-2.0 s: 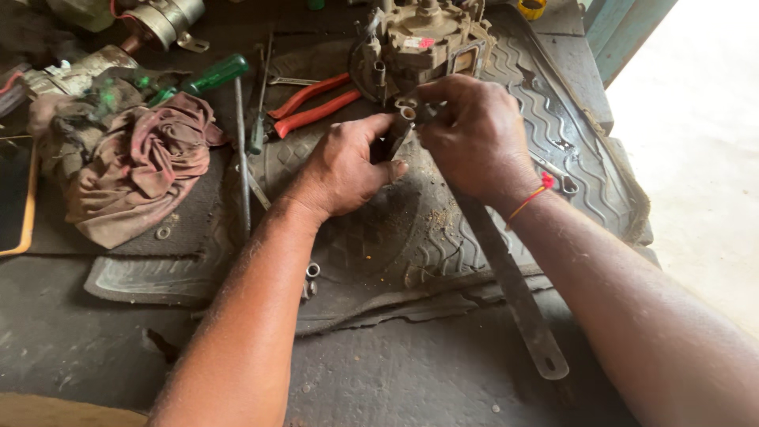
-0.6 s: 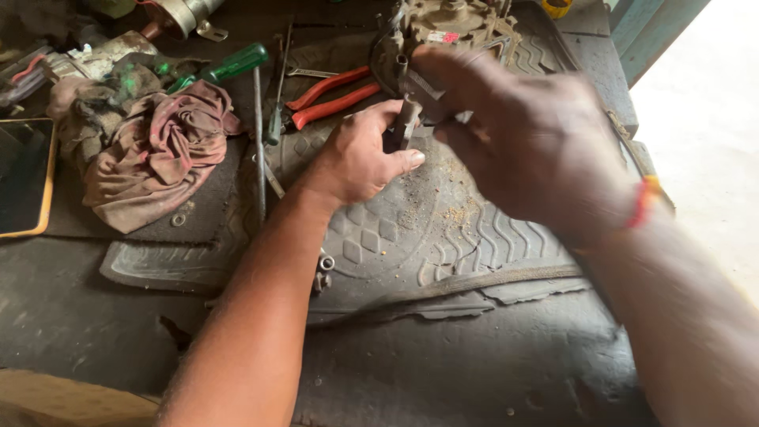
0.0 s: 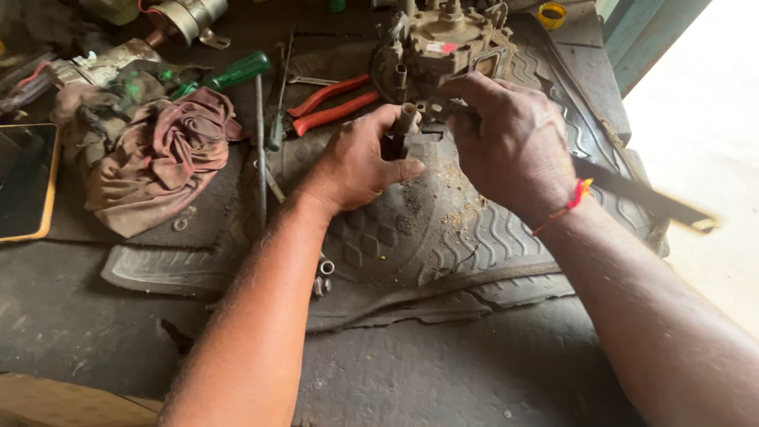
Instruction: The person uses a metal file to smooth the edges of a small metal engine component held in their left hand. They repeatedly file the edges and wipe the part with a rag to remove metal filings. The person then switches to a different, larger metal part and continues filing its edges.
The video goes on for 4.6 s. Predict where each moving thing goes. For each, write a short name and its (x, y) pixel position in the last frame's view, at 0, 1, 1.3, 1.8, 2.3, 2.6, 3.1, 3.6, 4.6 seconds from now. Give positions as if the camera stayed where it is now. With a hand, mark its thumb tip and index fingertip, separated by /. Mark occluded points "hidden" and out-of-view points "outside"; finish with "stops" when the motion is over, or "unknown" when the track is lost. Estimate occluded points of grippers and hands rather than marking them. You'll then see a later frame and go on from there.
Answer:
long flat metal hacksaw blade: (599, 177) (583, 156) (573, 159) (574, 147) (584, 158) (580, 155) (589, 156) (619, 152) (616, 134)
small square metal engine cover with pipe: (402, 130) (410, 130) (402, 130) (407, 130) (411, 127) (415, 130) (420, 142) stops
left hand: (430, 168)/(419, 122) (431, 173)/(419, 140) (429, 170)/(417, 134) (429, 172)/(417, 136) (442, 157)/(415, 137) (441, 159)/(428, 134) (423, 160)/(423, 122) (421, 158)/(408, 157) (417, 159)/(407, 155)
right hand: (464, 112)/(443, 95) (430, 127)/(435, 116) (424, 133)/(433, 125) (431, 128)/(437, 115) (448, 124)/(451, 102) (442, 128)/(443, 107) (450, 113)/(451, 97) (458, 133)/(461, 116) (451, 128)/(447, 122)

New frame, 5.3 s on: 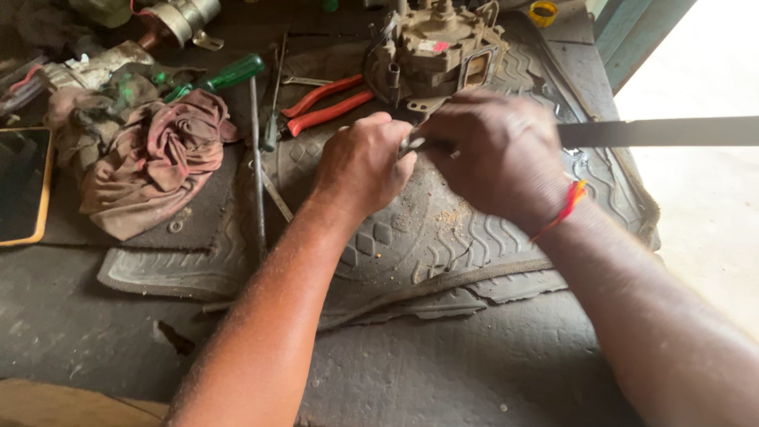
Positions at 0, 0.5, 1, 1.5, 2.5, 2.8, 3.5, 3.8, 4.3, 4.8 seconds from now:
long flat metal hacksaw blade: (599, 134) (600, 132) (595, 136) (612, 142) (567, 172) (583, 190) (567, 198) (559, 199) (566, 205) (569, 206)
small square metal engine cover with pipe: (409, 142) (411, 140) (405, 147) (412, 139) (391, 153) (384, 135) (390, 142) (397, 142) (393, 140) (391, 140)
left hand: (412, 154)/(407, 147) (413, 156)/(404, 150) (408, 145)/(408, 149) (407, 153)/(405, 144) (399, 115)/(398, 110) (367, 90)/(372, 91) (372, 96)/(371, 101) (383, 96)/(382, 98) (378, 93)/(376, 95) (374, 94)/(378, 95)
right hand: (424, 142)/(424, 137) (441, 126)/(434, 126) (428, 145)/(418, 145) (451, 116)/(451, 113) (413, 162)/(409, 134) (420, 158)/(422, 136) (410, 141)/(414, 121) (408, 134)/(409, 114) (410, 139)/(412, 122) (414, 142)/(416, 127)

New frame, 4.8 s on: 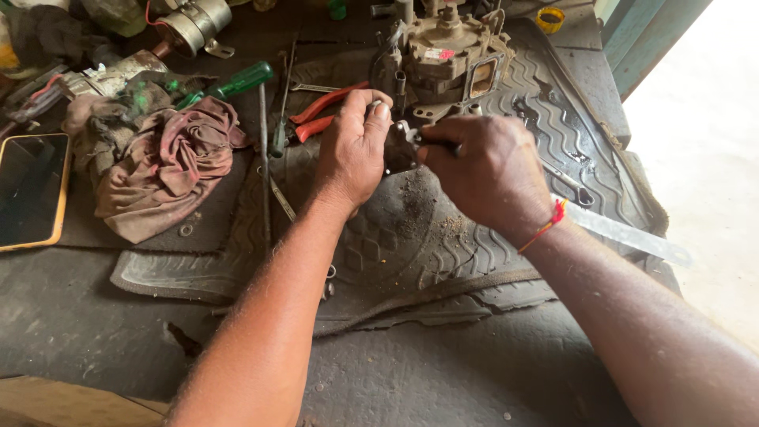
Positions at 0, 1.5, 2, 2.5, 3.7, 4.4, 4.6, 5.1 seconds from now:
long flat metal hacksaw blade: (579, 215) (577, 208) (577, 208) (599, 191) (573, 135) (555, 119) (550, 114) (558, 107)
left hand: (383, 103)/(387, 103) (385, 104)/(387, 102) (390, 108)/(392, 102) (413, 117)/(416, 97) (403, 117)/(416, 106) (396, 115)/(411, 101) (404, 117)/(419, 101) (398, 105)/(413, 99)
right hand: (422, 151)/(424, 135) (421, 145)/(425, 125) (421, 140)/(425, 123) (441, 138)/(447, 118) (430, 156)/(418, 137) (425, 150)/(411, 156) (429, 138)/(418, 129) (427, 156)/(420, 157)

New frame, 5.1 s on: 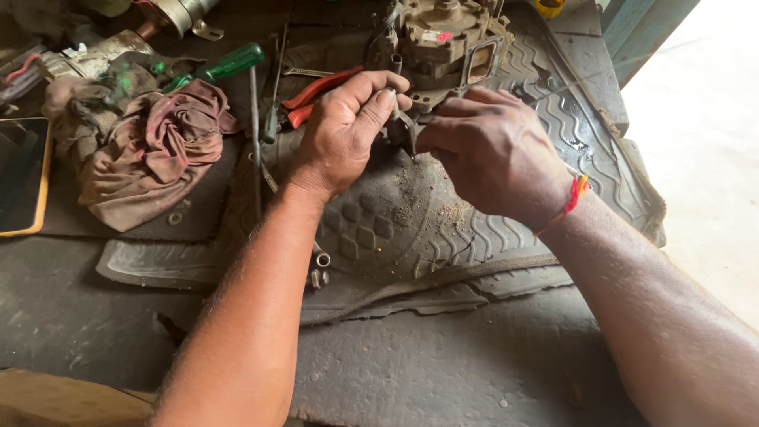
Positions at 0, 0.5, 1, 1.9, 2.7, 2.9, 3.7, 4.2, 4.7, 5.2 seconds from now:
long flat metal hacksaw blade: (557, 91) (558, 105) (558, 143) (529, 109) (543, 122) (547, 125) (529, 116) stops
small square metal engine cover with pipe: (401, 129) (395, 149) (396, 144) (383, 144) (379, 142) (388, 154) (383, 153) stops
left hand: (391, 91)/(407, 85) (393, 97)/(408, 104) (389, 93)/(404, 100) (386, 93)/(396, 103) (376, 91)/(391, 99) (403, 106)/(389, 127) (387, 93)/(385, 132) (383, 95)/(381, 132) stops
right hand: (422, 144)/(415, 145) (422, 126)/(411, 116) (423, 135)/(409, 122) (408, 147)/(396, 138) (410, 136)/(410, 132) (413, 145)/(414, 133) (407, 160)/(398, 148) (397, 165)/(388, 153) stops

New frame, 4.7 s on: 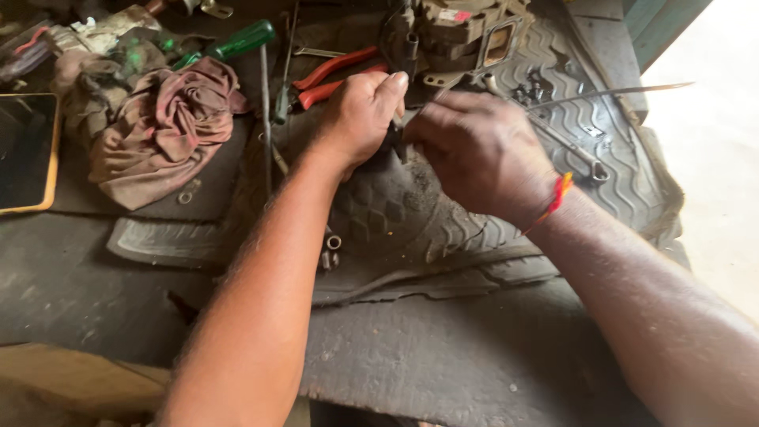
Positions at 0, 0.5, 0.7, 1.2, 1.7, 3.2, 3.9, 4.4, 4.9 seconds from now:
long flat metal hacksaw blade: (555, 102) (558, 100) (563, 97) (548, 119) hidden (601, 137) (627, 190) (603, 187) (590, 182)
small square metal engine cover with pipe: (396, 135) (398, 134) (400, 135) (399, 132) (400, 132) (400, 121) (416, 123) (419, 130) (417, 130)
left hand: (401, 77)/(395, 114) (403, 78)/(395, 115) (401, 76)/(396, 114) (400, 75)/(395, 113) (401, 76)/(396, 114) (394, 70)/(398, 106) (409, 104)/(397, 111) (400, 104)/(404, 104) (401, 102)/(402, 106)
right hand: (421, 145)/(412, 137) (421, 150)/(413, 141) (422, 144)/(416, 137) (423, 145)/(419, 142) (425, 147)/(417, 143) (452, 108)/(454, 97) (468, 128)/(468, 109) (446, 139)/(453, 135) (438, 132)/(449, 133)

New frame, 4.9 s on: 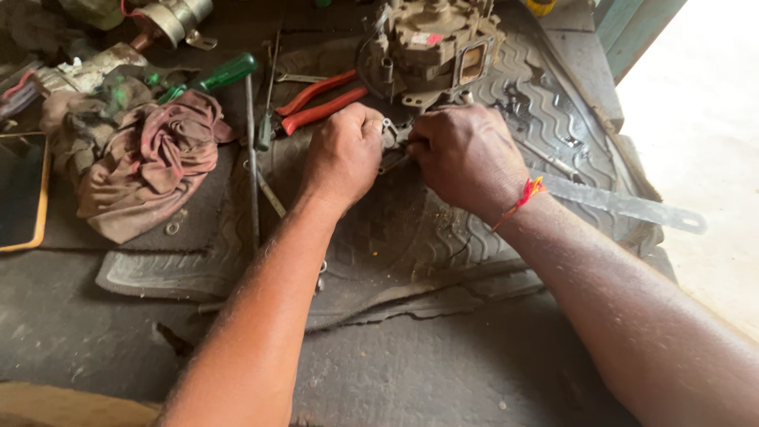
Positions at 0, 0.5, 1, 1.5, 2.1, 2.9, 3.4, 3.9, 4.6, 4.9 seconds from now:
long flat metal hacksaw blade: (562, 189) (566, 189) (562, 180) (557, 183) (630, 202) (674, 241) (626, 209) (583, 181) (638, 210) (638, 210)
small square metal engine cover with pipe: (393, 146) (391, 145) (390, 142) (392, 145) (400, 153) (407, 148) (384, 144) (384, 144) (418, 145) (417, 138)
dirty pinkish-red rag: (151, 164) (151, 164) (151, 164) (151, 164) (151, 164) (151, 164) (131, 167) (252, 59) (377, 118) (380, 124)
left hand: (376, 118)/(378, 122) (377, 116)/(379, 116) (377, 118)/(382, 117) (380, 120)/(387, 118) (395, 132)/(400, 134) (414, 154)/(405, 123) (204, 140)/(165, 111) (207, 54)/(208, 43) (384, 123)/(382, 87) (394, 103)/(385, 97)
right hand: (412, 147)/(423, 147) (416, 149)/(418, 149) (413, 135)/(420, 136) (409, 134)/(412, 131) (458, 115)/(459, 110) (457, 122)/(454, 95) (465, 103)/(458, 87) (399, 146)/(405, 115) (421, 125)/(404, 125) (429, 110)/(415, 130)

